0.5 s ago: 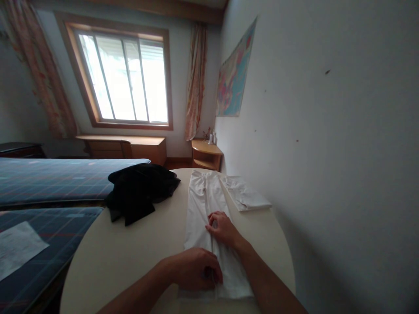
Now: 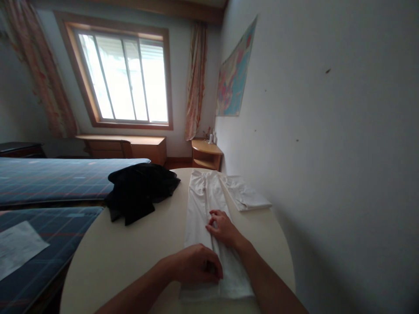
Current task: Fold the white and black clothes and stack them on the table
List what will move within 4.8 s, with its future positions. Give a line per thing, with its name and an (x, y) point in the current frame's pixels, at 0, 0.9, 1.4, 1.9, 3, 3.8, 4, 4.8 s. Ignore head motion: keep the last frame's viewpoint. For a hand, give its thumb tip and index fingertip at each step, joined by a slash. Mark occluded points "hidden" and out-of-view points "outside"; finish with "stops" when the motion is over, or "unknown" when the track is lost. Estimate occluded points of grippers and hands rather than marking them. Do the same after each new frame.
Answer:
white trousers: (208, 216) (210, 216) (210, 217) (208, 227) (202, 230) (206, 229) (206, 228) (207, 224)
left hand: (216, 285)/(223, 283) (189, 219)/(193, 211) (189, 221)/(195, 215) (188, 219)/(193, 213) (192, 227)/(196, 216) (198, 231)/(200, 216) (201, 234)/(203, 218) (202, 236)/(205, 219)
right hand: (207, 227)/(208, 226) (191, 290)/(189, 270) (192, 311)/(183, 300) outside (201, 219)/(205, 206) (201, 200)/(204, 203) (201, 197)/(204, 199) (195, 188)/(194, 184)

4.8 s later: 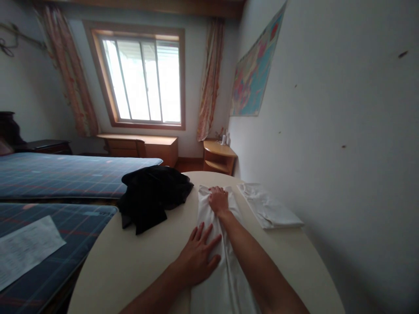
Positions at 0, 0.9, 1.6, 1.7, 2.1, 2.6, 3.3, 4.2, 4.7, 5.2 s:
white trousers: (224, 241) (219, 237) (228, 245) (227, 245) (223, 239) (218, 252) (217, 255) (221, 251) (221, 249) (217, 241)
right hand: (209, 196)/(208, 191) (194, 197)/(199, 189) (211, 209)/(218, 200) (211, 208)/(217, 199) (212, 199)/(216, 192) (216, 248)/(221, 229) (219, 249)/(219, 231) (259, 256)/(252, 252) (254, 265)/(244, 264) (225, 267)/(220, 256)

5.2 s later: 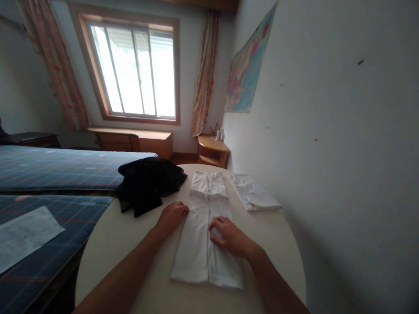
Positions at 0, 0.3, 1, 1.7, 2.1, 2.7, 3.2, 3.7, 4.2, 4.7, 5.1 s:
white trousers: (207, 220) (207, 214) (209, 213) (210, 210) (209, 213) (208, 229) (206, 215) (205, 212) (205, 241) (206, 248) (207, 248)
left hand: (186, 211)/(189, 214) (199, 232)/(199, 231) (208, 261)/(210, 261) (205, 259)/(210, 235) (193, 247)/(195, 245) (193, 273)/(194, 266) (195, 191)/(194, 184) (193, 210)/(196, 198) (194, 230)/(193, 227) (190, 245)/(192, 238) (190, 235)/(193, 233)
right hand: (213, 238)/(209, 231) (214, 231)/(209, 224) (215, 235)/(212, 234) (213, 234)/(216, 234) (215, 253)/(215, 249) (228, 293)/(223, 281) (215, 195)/(212, 193) (202, 241)/(200, 231) (211, 257)/(207, 254) (218, 249)/(219, 241) (222, 241)/(221, 237)

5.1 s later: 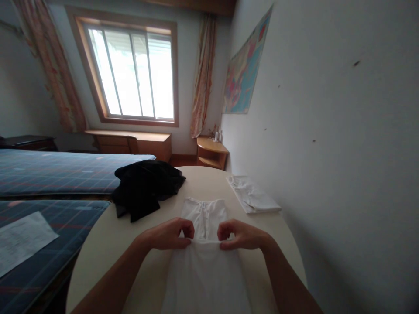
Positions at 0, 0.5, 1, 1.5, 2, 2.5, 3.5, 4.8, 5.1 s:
white trousers: (206, 255) (206, 252) (207, 260) (206, 252) (205, 251) (205, 256) (205, 252) (216, 239) (216, 235)
left hand: (187, 241)/(191, 240) (189, 217)/(191, 205) (187, 235)/(191, 231) (189, 208)/(189, 201) (187, 205)/(187, 199) (185, 218)/(194, 204) (184, 205)/(187, 199) (212, 241)/(217, 224) (225, 278)/(234, 248)
right hand: (221, 247)/(220, 242) (219, 219)/(216, 208) (221, 237)/(220, 233) (222, 211)/(222, 203) (220, 210)/(217, 202) (218, 221)/(211, 215) (226, 207)/(219, 200) (208, 215)/(208, 204) (216, 212)/(212, 206)

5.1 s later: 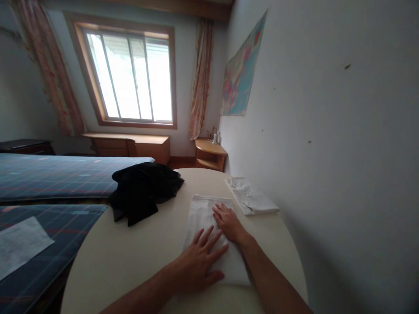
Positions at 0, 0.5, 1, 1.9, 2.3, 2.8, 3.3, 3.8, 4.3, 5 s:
white trousers: (215, 237) (211, 248) (206, 257) (207, 256) (205, 241) (205, 231) (206, 237) (204, 240) (208, 239) (201, 243)
left hand: (223, 280)/(232, 250) (222, 269)/(233, 263) (191, 223)/(192, 211) (188, 211)/(186, 211) (189, 204)/(183, 205) (180, 213)/(183, 207) (177, 241)/(177, 234) (173, 250)/(174, 249) (199, 267)/(214, 246) (191, 222)/(194, 220)
right hand: (214, 214)/(211, 208) (210, 228)/(206, 224) (217, 219)/(215, 210) (223, 213)/(223, 210) (223, 204)/(225, 201) (228, 218)/(229, 212) (235, 239)/(234, 235) (235, 256)/(230, 251) (213, 227)/(212, 220) (193, 251)/(189, 224)

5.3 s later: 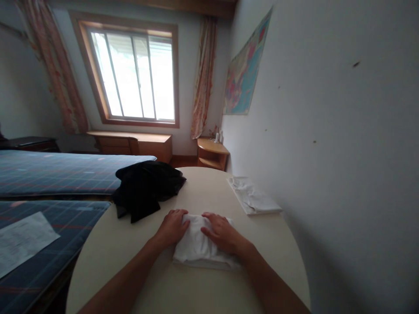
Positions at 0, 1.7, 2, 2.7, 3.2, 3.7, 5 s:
white trousers: (202, 242) (242, 181) (249, 191) (254, 193) stops
black garment: (148, 188) (148, 188) (148, 188) (148, 188) (150, 185) (159, 188) (183, 212)
left hand: (189, 221)/(190, 214) (202, 226)/(200, 211) (202, 226)/(200, 211) (201, 224)/(200, 211) (150, 194)/(143, 184) (173, 201)/(180, 187) (200, 234)/(204, 226)
right hand: (202, 232)/(201, 216) (243, 167)/(247, 165) (251, 181)/(257, 181) (228, 200)/(235, 193) (219, 215)/(223, 206) (219, 215)/(223, 206) (211, 237)/(208, 216)

